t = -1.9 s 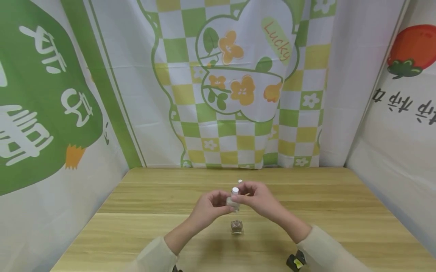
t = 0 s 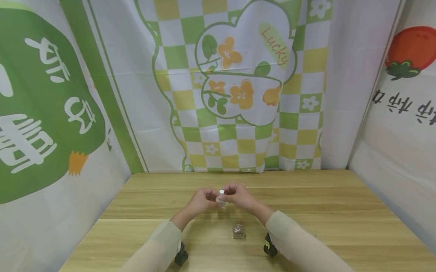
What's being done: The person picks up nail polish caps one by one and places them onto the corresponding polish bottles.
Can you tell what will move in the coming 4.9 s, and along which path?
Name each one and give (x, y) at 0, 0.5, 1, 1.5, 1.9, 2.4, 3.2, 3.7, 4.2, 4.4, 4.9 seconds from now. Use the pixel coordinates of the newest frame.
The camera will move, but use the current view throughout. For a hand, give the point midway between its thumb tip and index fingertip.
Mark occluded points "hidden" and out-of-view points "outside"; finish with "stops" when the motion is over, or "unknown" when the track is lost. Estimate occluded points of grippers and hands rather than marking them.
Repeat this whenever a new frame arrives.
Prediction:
right hand: (214, 194) (213, 196) (213, 198) (213, 199) (213, 199) (213, 199) (212, 198) (215, 192) (217, 190) (219, 190) (232, 188)

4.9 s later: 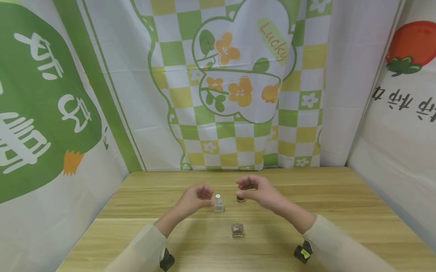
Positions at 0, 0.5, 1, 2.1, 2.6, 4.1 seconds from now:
left hand: (208, 197) (211, 202) (218, 213) (226, 224) (228, 227) (232, 230)
right hand: (231, 187) (252, 191) (274, 196) (309, 216) (312, 229) (303, 238)

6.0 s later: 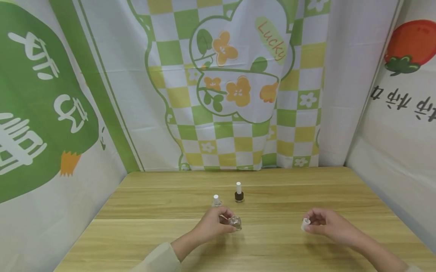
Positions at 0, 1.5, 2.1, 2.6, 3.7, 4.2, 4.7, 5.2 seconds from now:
square glitter nail polish bottle: (235, 223) (242, 224) (245, 226) (247, 228) (250, 231) (252, 232) stops
white nail polish brush cap: (306, 224) (286, 212) (282, 212) (278, 214) (269, 217) (269, 219) (265, 220) (265, 220)
left hand: (229, 222) (237, 224) (239, 226) (241, 227) (245, 229) (246, 231) stops
right hand: (296, 223) (277, 212) (271, 212) (267, 214) (259, 218) (257, 220) stops

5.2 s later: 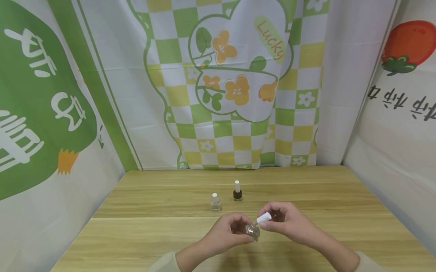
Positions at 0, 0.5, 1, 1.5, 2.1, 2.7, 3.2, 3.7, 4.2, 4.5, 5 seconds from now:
white nail polish brush cap: (264, 218) (262, 219) (260, 221) (257, 223) stops
right hand: (254, 220) (252, 221) (250, 223) (247, 226) (246, 225) (248, 224) (249, 222) (248, 224) (248, 225) (247, 225) (248, 221)

